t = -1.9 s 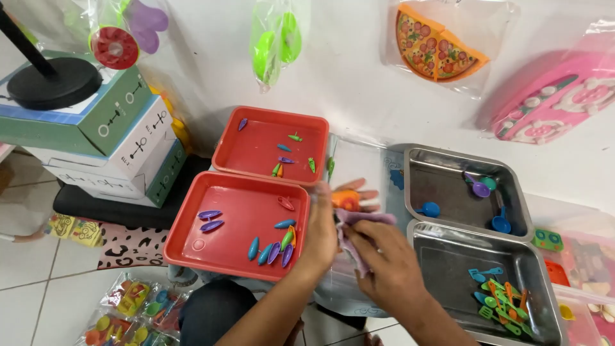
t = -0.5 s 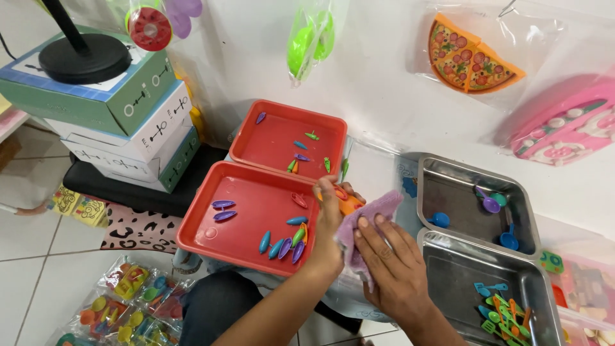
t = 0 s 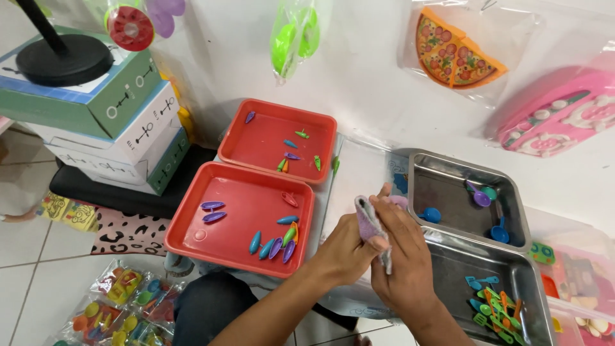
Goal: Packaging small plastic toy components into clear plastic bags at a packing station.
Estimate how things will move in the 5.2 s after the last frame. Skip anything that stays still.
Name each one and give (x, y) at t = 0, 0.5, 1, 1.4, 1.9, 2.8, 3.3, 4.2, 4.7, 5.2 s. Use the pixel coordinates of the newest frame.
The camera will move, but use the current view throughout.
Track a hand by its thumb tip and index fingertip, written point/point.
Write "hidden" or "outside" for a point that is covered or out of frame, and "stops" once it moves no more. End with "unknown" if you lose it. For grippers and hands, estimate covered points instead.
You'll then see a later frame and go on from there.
orange toy stove: (342, 201) (353, 206) (379, 203) (361, 203) (371, 210) (382, 200) (379, 198) (357, 199) (356, 202) (360, 206)
purple cleaning cloth: (373, 223) (418, 199) (395, 218) (447, 213) (389, 218) (379, 234) (379, 228) (371, 226) (368, 229) (377, 226)
left hand: (384, 240)/(394, 224) (350, 187)/(357, 179) (389, 219)/(390, 183) (346, 192)/(367, 178) (360, 198)/(390, 186) (361, 201)/(396, 213) (357, 197)/(396, 213) (333, 189)/(367, 192) (335, 186)/(364, 194) (342, 189)/(374, 193)
right hand: (369, 246)/(373, 208) (432, 213)/(433, 205) (386, 232)/(386, 214) (453, 215)/(454, 204) (396, 235)/(387, 208) (375, 250)/(368, 228) (377, 251)/(366, 226) (381, 249)/(367, 223) (379, 258)/(366, 227) (388, 246)/(377, 219)

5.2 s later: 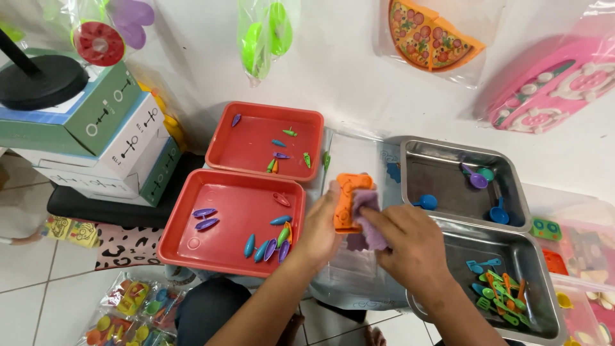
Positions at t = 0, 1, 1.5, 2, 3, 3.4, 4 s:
orange toy stove: (349, 201) (362, 220) (362, 221) (358, 222) (360, 205) (354, 210) (355, 195)
purple cleaning cloth: (367, 219) (384, 215) (379, 218) (377, 215) (393, 215) (372, 214) (366, 227)
left hand: (329, 185)/(362, 186) (353, 202)/(380, 211) (357, 204)/(379, 216) (348, 197)/(370, 210) (345, 192)/(370, 187) (353, 191)/(378, 208) (338, 189)/(363, 183)
right hand: (380, 238)/(366, 212) (388, 238)/(371, 202) (381, 237)/(369, 206) (376, 232)/(366, 208) (409, 207)/(403, 199) (379, 219)/(366, 206) (376, 246)/(355, 221)

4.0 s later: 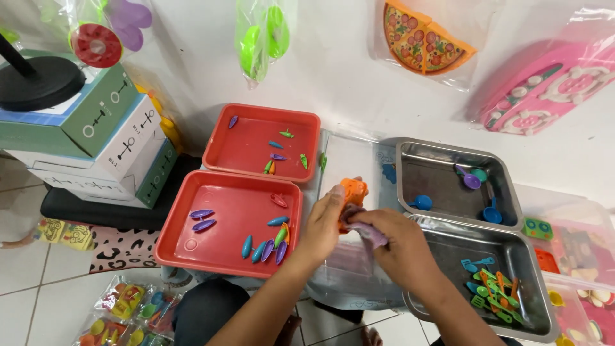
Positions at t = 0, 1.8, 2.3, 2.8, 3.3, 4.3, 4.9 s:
orange toy stove: (353, 195) hidden (372, 213) stops
purple cleaning cloth: (364, 227) (380, 241) (387, 229) (394, 219) (400, 210) (386, 236) (396, 230)
yellow toy pot: (565, 341) (565, 341) (565, 341) outside (603, 233) (410, 210) (416, 207)
left hand: (337, 189)/(361, 184) (364, 237)/(358, 193) unknown
right hand: (374, 246)/(353, 221) (400, 223)/(391, 202) (613, 266)/(612, 278) (554, 320)/(557, 322) (511, 247)/(527, 219) (397, 234)/(406, 197) (403, 228)/(408, 195)

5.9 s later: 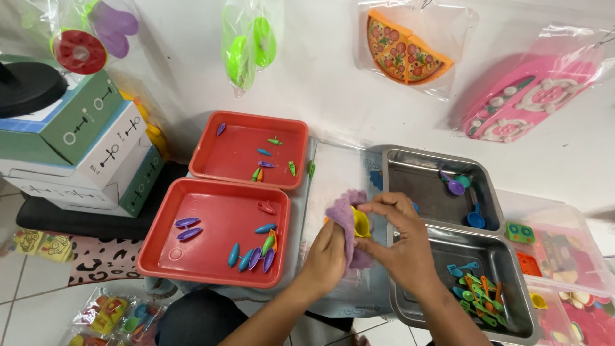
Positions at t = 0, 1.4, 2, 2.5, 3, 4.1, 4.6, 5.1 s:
purple cleaning cloth: (347, 226) (349, 224) (354, 260) (353, 232) (342, 242) (352, 214) (350, 217) (358, 225)
yellow toy pot: (360, 223) (370, 233) (380, 216) (376, 216) (376, 222) hidden (357, 201) (357, 201)
left hand: (340, 225)/(357, 221) (352, 231)/(355, 224) (362, 243)/(358, 247) (361, 234)/(360, 227) (344, 228)/(352, 220) (311, 195)/(351, 199) (353, 219)/(344, 222) (349, 226)/(344, 222)
right hand: (353, 247)/(359, 210) (362, 243)/(364, 215) (387, 214)/(377, 203) (371, 223)/(374, 207) (386, 223)/(375, 205) (366, 217)/(366, 214) (350, 237)/(359, 229) (366, 229)/(368, 215)

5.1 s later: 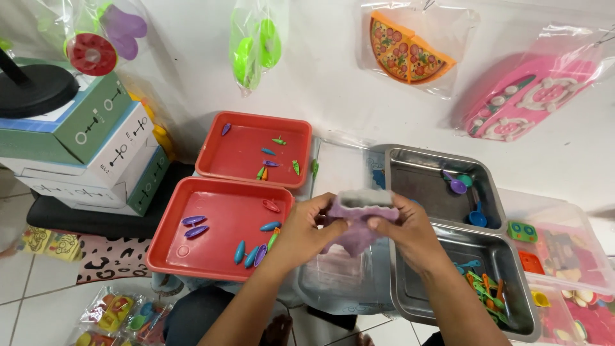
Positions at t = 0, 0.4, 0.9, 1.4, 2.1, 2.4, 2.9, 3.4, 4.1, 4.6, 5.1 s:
purple cleaning cloth: (359, 221) (360, 234) (356, 232) (356, 216) (303, 183) (305, 176) (322, 188) (315, 185) (359, 199) (355, 204) (372, 228)
green toy utensil set: hidden hidden hidden hidden (494, 285) (494, 285) (491, 296) (492, 279) (417, 235) (378, 224) (403, 236)
left hand: (350, 221)/(346, 218) (353, 209)/(353, 212) (345, 200)/(346, 202) (360, 219)/(351, 207) (294, 171)/(293, 171) (286, 167)/(293, 163) (307, 179)/(311, 168) (300, 177)/(300, 161) (339, 200)/(351, 198) (362, 222)/(360, 210) (378, 227)/(379, 229)
right hand: (367, 225)/(369, 211) (371, 217)/(385, 238) (370, 216)/(378, 225) (363, 228)/(366, 193) (541, 219)/(515, 237) (501, 262)/(501, 251) (479, 276)/(480, 269) (490, 270)/(491, 255) (425, 222)/(424, 207) (376, 207)/(378, 197) (389, 211)/(392, 206)

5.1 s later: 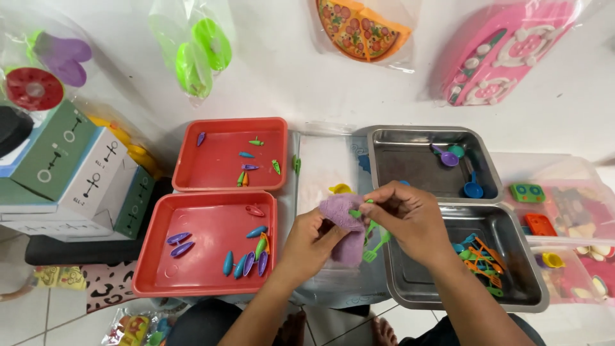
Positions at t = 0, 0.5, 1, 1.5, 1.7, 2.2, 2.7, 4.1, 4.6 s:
purple cleaning cloth: (345, 227) (350, 239) (344, 245) (328, 215) (345, 227) (328, 224) (324, 219) (346, 223) (323, 201)
green toy utensil set: (372, 234) (379, 244) (369, 254) (366, 202) (359, 202) (349, 204) (347, 188) (373, 232) (368, 195)
left hand: (350, 226)/(352, 227) (349, 230)/(354, 225) (346, 233)/(349, 229) (321, 205)/(333, 208) (343, 216)/(346, 220) (331, 219)/(333, 225) (334, 208)/(330, 206) (356, 230)/(353, 227) (323, 201)/(331, 208)
right hand: (361, 206)/(364, 200) (366, 214)/(362, 204) (360, 228)/(340, 216) (379, 200)/(379, 189) (364, 204)/(368, 195) (358, 211)/(357, 199) (351, 213)/(351, 207) (363, 205)/(364, 196) (376, 190)/(376, 186)

